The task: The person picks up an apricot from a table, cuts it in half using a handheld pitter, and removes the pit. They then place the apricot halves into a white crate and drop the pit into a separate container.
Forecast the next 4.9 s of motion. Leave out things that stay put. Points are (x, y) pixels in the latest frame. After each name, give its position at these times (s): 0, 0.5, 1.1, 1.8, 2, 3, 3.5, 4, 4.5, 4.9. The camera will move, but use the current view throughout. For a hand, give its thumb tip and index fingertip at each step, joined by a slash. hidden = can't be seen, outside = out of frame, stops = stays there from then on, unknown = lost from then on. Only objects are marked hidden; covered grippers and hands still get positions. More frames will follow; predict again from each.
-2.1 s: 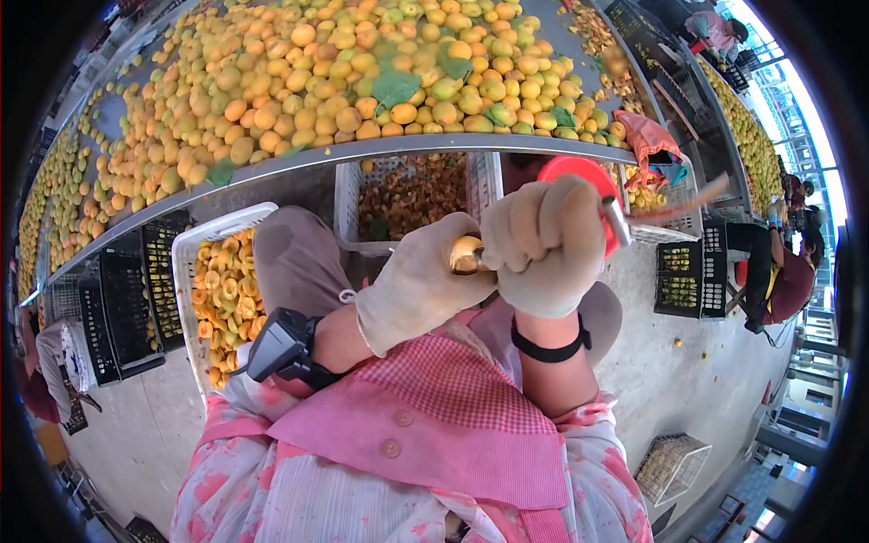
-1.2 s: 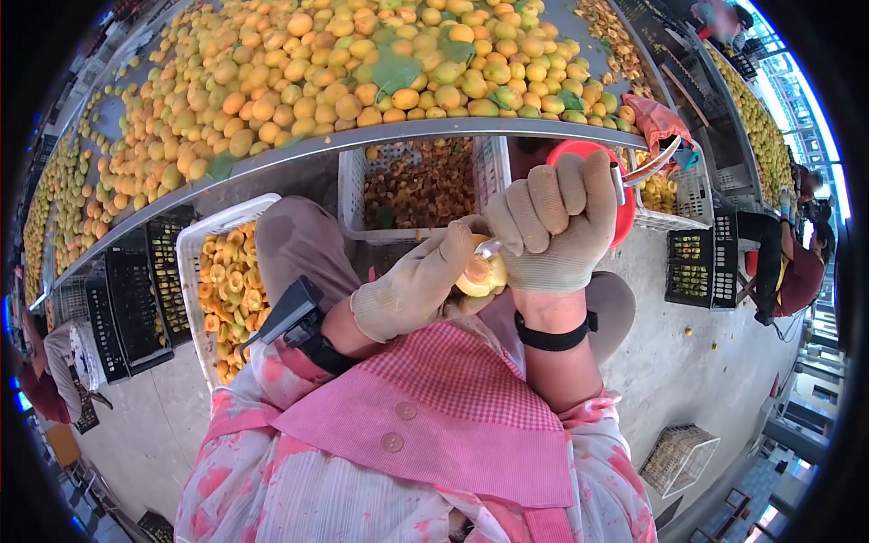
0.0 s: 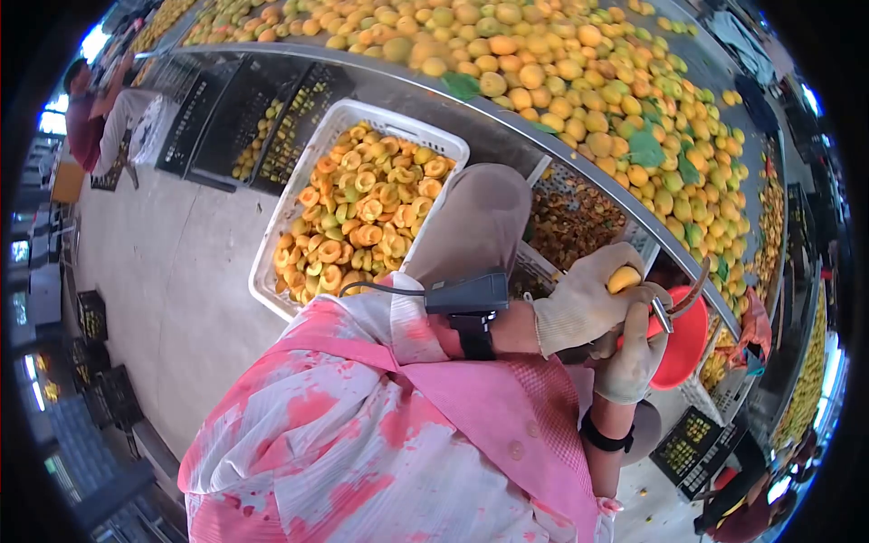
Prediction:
red-handled pitting knife with curved blade: (661, 316) (637, 270) (639, 278) (665, 317) (665, 324) (638, 307) (699, 308) (722, 304) (686, 294) (626, 303)
split yellow-orange apricot: (623, 280) (510, 197) hidden hidden hidden hidden hidden hidden hidden hidden
orange apricot with brownish blush: hidden hidden hidden hidden hidden hidden hidden (616, 69) (650, 85) (711, 226)
left hand: (639, 293)/(634, 281) (538, 207)/(530, 196) (300, 219)/(294, 212) (411, 118)/(413, 115) (558, 114)/(556, 107) (612, 127)/(609, 121) (621, 97)/(614, 85) (614, 79)/(617, 60) (656, 82)/(650, 83) (721, 219)/(716, 217)
right hand: (643, 303)/(639, 285) (608, 269)/(600, 255) (618, 279)/(609, 268) (654, 307)/(649, 306) (657, 312)/(650, 310) (630, 295)/(623, 291) (693, 304)/(684, 292) (718, 299)/(710, 290) (678, 291)/(676, 282) (628, 314)/(624, 314)

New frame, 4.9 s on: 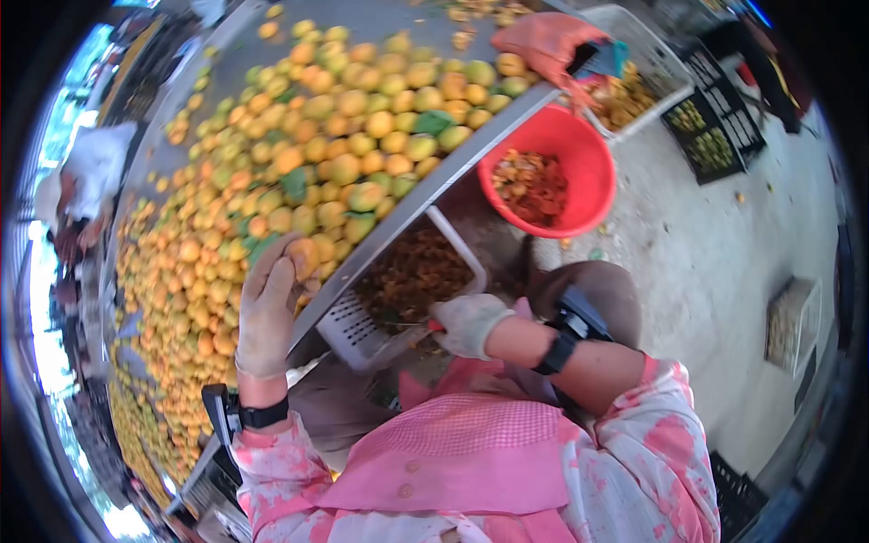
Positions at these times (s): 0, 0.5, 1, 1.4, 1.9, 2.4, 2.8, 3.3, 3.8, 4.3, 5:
red-handled pitting knife with curved blade: (426, 327) (438, 333) (437, 328) (425, 320) (427, 312) (420, 322) (424, 322) (430, 302) (434, 282) (437, 290) (437, 269)
orange apricot with brownish blush: (301, 257) (431, 225) hidden hidden hidden hidden hidden hidden hidden hidden hidden
left hand: (284, 252)/(299, 228) (403, 207)/(435, 217) (316, 213)/(323, 191) (200, 245)/(195, 239) (194, 247)/(179, 247) (196, 249)/(179, 254) (196, 251)/(208, 253) (202, 174)/(197, 174) (237, 142)/(228, 156) (240, 139)/(244, 150) (260, 108)/(243, 116)
right hand: (436, 334)/(444, 325) (451, 339)/(455, 332) (442, 340)/(447, 325) (428, 328)/(432, 312) (424, 319)/(431, 303) (417, 328)/(425, 316) (426, 333)/(430, 320) (430, 309)/(437, 302) (433, 286)/(442, 280) (436, 294)/(444, 287) (436, 272)/(447, 265)

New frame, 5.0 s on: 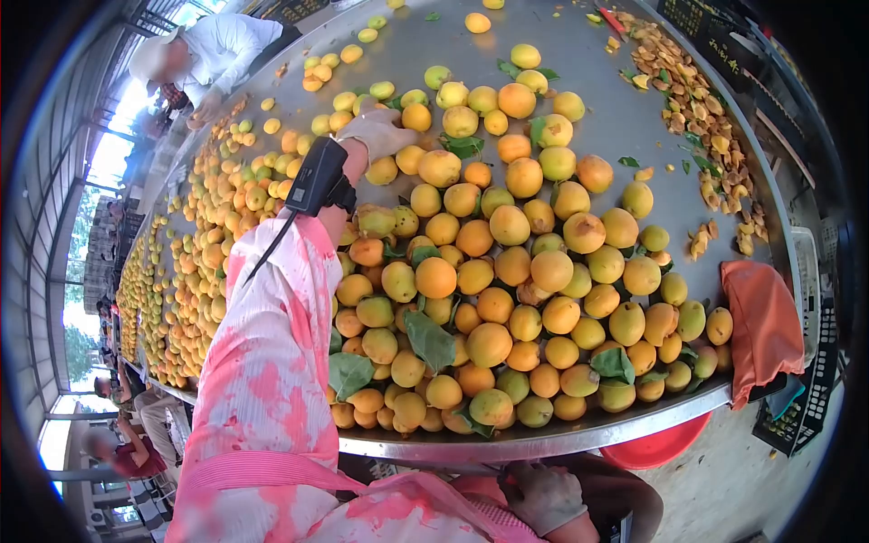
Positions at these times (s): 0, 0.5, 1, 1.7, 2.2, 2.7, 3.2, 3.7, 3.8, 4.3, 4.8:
red-handled pitting knife with curved blade: (505, 476) (499, 482) (503, 486) (469, 522) (468, 517) (485, 514) (462, 535) outside outside outside outside
yellow apricot with a blemish: hidden hidden hidden hidden hidden (456, 158) (373, 446) outside outside outside outside
left hand: (426, 140)/(400, 127) (421, 143)/(408, 96) (433, 141)/(429, 110) (414, 259)/(420, 206) (426, 220)/(433, 192) (457, 175)/(458, 140) (345, 474)/(378, 405) outside outside outside outside
right hand: (502, 484)/(515, 475) (496, 491)/(509, 481) (501, 495)/(515, 484) (468, 533)/(479, 523) (467, 528)/(476, 515) (489, 526)/(493, 516) outside/(471, 530) outside outside outside outside

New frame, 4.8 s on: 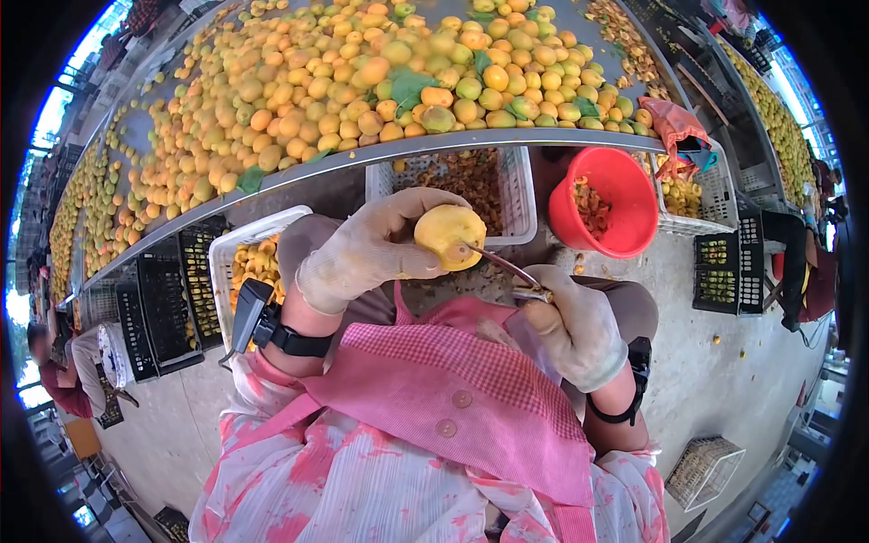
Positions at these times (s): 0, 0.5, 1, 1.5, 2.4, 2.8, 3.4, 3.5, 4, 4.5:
red-handled pitting knife with curved blade: (535, 292) (537, 288) (542, 272) (558, 275) (649, 222) (705, 207) (634, 206) (624, 209) (595, 237) (606, 258)
yellow apricot with a blemish: (449, 238) (461, 233) (490, 204) (531, 202) (629, 176) (643, 180) (597, 157) (585, 156) (551, 178) (583, 199)
left hand: (441, 272)/(465, 209) (456, 276)/(475, 204) (503, 241)/(485, 176) (524, 215)/(528, 181) (629, 199)/(631, 163) (643, 199)/(647, 168) (601, 176)/(596, 141) (589, 179)/(587, 141) (552, 213)/(555, 156) (583, 217)/(584, 176)
right hand: (524, 308)/(526, 276) (528, 299)/(529, 284) (550, 273)/(523, 292) (575, 270)/(540, 293) (650, 224)/(652, 221) (706, 212)/(710, 199) (640, 204)/(621, 211) (627, 208)/(612, 214) (597, 239)/(579, 242) (617, 256)/(585, 275)

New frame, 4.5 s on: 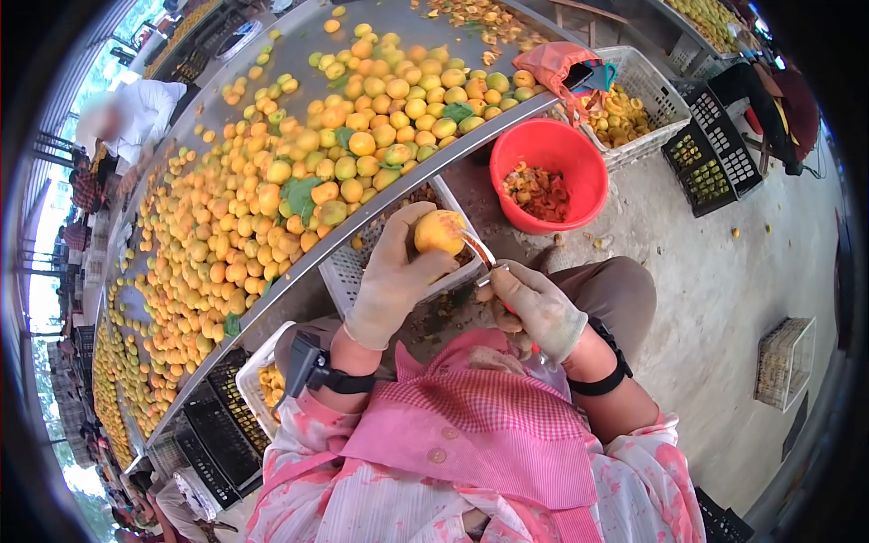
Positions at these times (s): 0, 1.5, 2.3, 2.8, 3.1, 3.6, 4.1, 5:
red-handled pitting knife with curved blade: (493, 274) (517, 265) (571, 198) (506, 240) (479, 257) (477, 262) (434, 292) (463, 319)
yellow apricot with a blemish: (440, 233) (473, 244) (488, 219) (464, 253) (442, 270) (416, 281) (377, 288) (383, 310)
left hand: (445, 252)/(434, 209) (471, 249)/(472, 221) (492, 235)/(487, 196) (475, 283)/(455, 228) (460, 304)/(435, 245) (423, 317)/(406, 251) (397, 317)/(374, 261) (400, 340)/(388, 283)
right hand: (499, 268)/(485, 299) (516, 274)/(524, 263) (564, 205)/(566, 211) (490, 251)/(483, 252) (465, 266)/(458, 267) (449, 293)/(437, 249) (428, 302)/(420, 283) (452, 331)/(461, 311)

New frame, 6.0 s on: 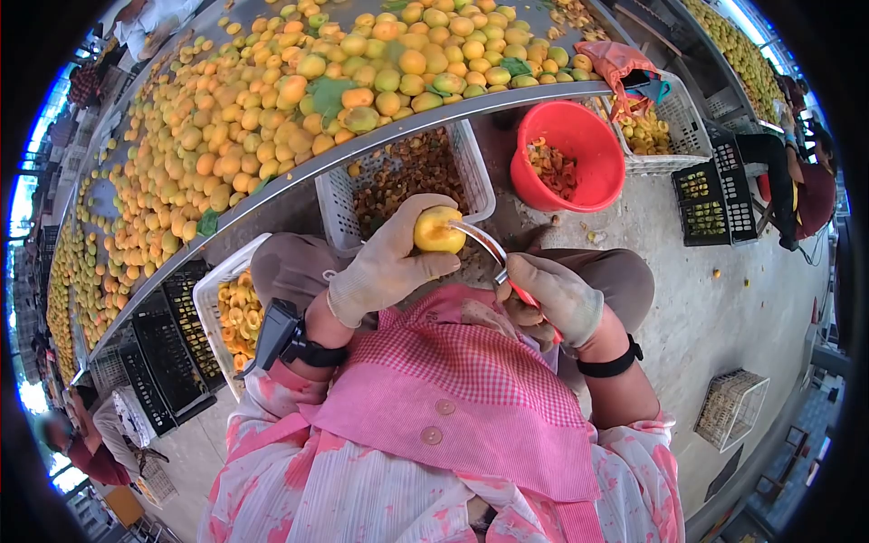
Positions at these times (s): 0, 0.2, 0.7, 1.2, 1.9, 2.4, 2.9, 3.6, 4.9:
red-handled pitting knife with curved blade: (506, 273) (510, 264) (517, 270) (534, 296) (548, 271) (546, 267) (521, 268) (517, 267) (485, 253)
yellow apricot with a blemish: (439, 231) (440, 226) (441, 236) (470, 253) (473, 230) (479, 222) (482, 227) (456, 215) (436, 205)
left hand: (459, 270)/(453, 209) (458, 263)/(454, 202) (454, 269)/(457, 218) (469, 294)/(490, 238) (483, 265)/(487, 211) (494, 261)/(491, 203) (480, 268)/(487, 200) (457, 254)/(462, 191) (447, 224)/(444, 186)
right hand: (517, 253)/(504, 300) (516, 257)/(502, 279) (509, 273)/(506, 268) (544, 278)/(531, 322) (539, 278)/(542, 271) (539, 272)/(538, 272) (505, 280)/(517, 276) (500, 276)/(508, 268) (467, 265)/(481, 253)

